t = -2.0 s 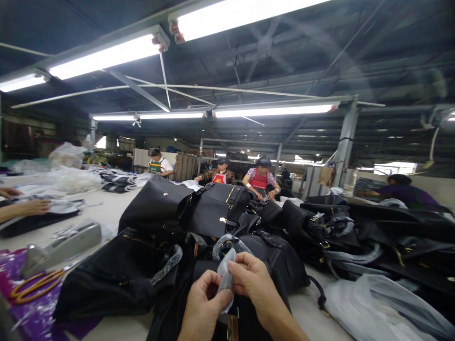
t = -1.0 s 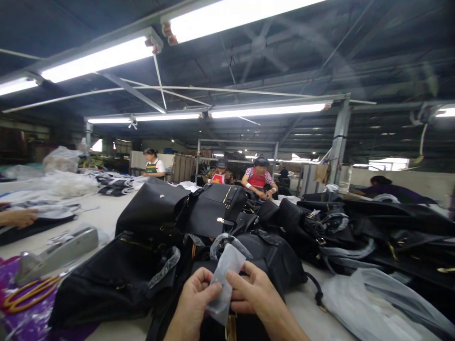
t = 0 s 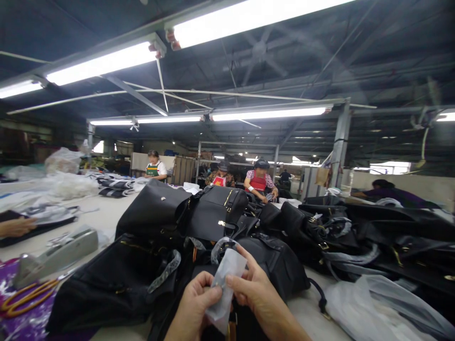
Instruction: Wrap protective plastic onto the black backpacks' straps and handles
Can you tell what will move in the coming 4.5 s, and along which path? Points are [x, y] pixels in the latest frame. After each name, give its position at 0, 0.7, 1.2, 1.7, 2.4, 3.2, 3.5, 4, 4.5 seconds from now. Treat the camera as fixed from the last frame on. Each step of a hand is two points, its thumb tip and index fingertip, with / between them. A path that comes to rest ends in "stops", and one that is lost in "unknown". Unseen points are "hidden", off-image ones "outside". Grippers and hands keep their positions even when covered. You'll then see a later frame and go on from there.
translucent plastic wrap piece: [225, 286] [225, 284] [225, 283] [224, 286] [222, 283] [221, 291] [217, 290] [223, 290] [226, 285]
left hand: [251, 288]/[240, 292] [250, 285]/[240, 292] [251, 286]/[242, 290] [250, 285]/[241, 291] [250, 284]/[242, 289] [251, 290]/[243, 296] [246, 288]/[245, 292] [248, 290]/[249, 294] [250, 284]/[256, 286]
right hand: [252, 279]/[260, 249] [252, 269]/[256, 257] [251, 275]/[260, 252] [254, 280]/[260, 250] [253, 272]/[255, 278] [246, 272]/[253, 262] [257, 266]/[258, 258] [258, 267]/[260, 261] [253, 269]/[251, 253]

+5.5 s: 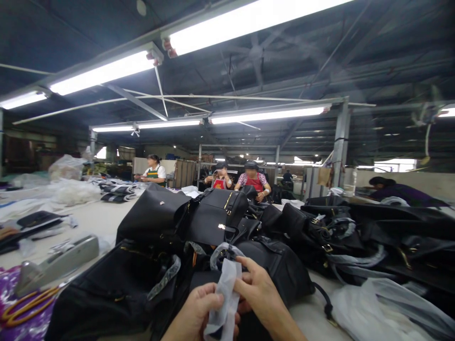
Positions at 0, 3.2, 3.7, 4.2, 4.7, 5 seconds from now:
left hand: [251, 299]/[257, 297] [254, 293]/[247, 300] [255, 301]/[249, 306] [255, 286]/[250, 296] [251, 295]/[252, 296] [249, 305]/[253, 290]

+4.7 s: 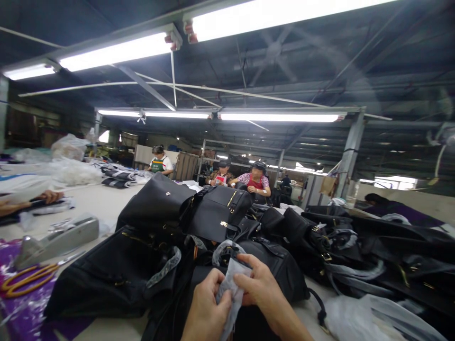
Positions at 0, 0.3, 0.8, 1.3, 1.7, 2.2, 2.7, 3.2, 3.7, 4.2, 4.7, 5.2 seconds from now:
translucent plastic wrap piece: [232, 293] [231, 293] [230, 295] [228, 302] [226, 301] [228, 300] [229, 293] [228, 293] [230, 291] [225, 308] [224, 310] [231, 302]
left hand: [253, 291]/[254, 293] [251, 301]/[256, 287] [259, 298]/[251, 286] [259, 297]/[254, 286] [262, 333]/[251, 322] [257, 310]/[244, 327] [247, 313]/[256, 288] [244, 315]/[259, 283] [249, 322]/[263, 281] [255, 323]/[266, 286] [241, 304]/[248, 281] [263, 282]/[265, 285]
right hand: [260, 276]/[259, 258] [257, 270]/[258, 257] [257, 283]/[257, 258] [252, 277]/[260, 258] [254, 277]/[260, 260] [259, 271]/[265, 264] [263, 269]/[263, 268] [256, 266]/[261, 264] [259, 265]/[260, 262] [262, 271]/[262, 264] [261, 272]/[263, 263] [261, 274]/[264, 260]

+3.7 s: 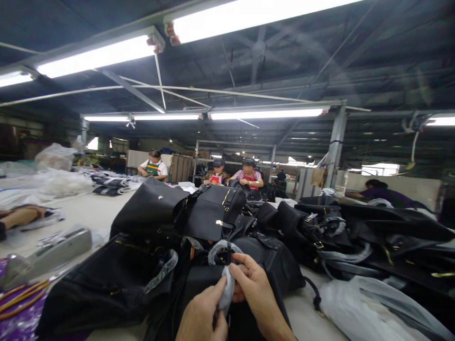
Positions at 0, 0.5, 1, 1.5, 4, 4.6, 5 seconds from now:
translucent plastic wrap piece: [227, 291] [222, 308] [221, 310] [228, 301] hidden hidden [227, 298]
piece of clear tape: hidden hidden hidden hidden hidden outside [264, 301]
left hand: [247, 319]/[259, 278] [251, 319]/[262, 282] [237, 302]/[244, 279] [259, 278]/[261, 281] unknown
right hand: [253, 263]/[255, 260] [256, 268]/[257, 261] [255, 269]/[258, 260] [256, 271]/[259, 257] outside unknown

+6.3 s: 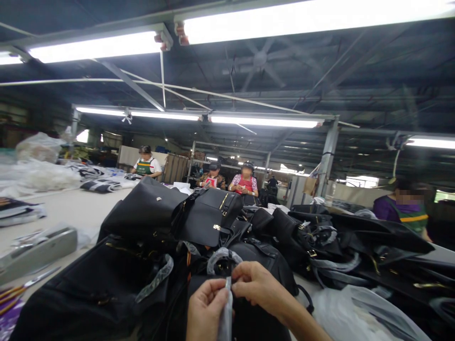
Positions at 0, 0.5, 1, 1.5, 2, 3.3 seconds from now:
translucent plastic wrap piece: [227, 311] [229, 306] [228, 310] [229, 310] [226, 309] [219, 318]
left hand: [258, 287]/[255, 287] [257, 286]/[250, 282] [251, 287]/[241, 286] [254, 294]/[249, 290] [256, 292]/[255, 291] [245, 295]/[241, 294]
right hand: [262, 292]/[257, 287] [255, 286]/[258, 292] [253, 290]/[251, 289] [252, 285]/[255, 287] [254, 279]/[254, 285] [274, 284]/[268, 281]

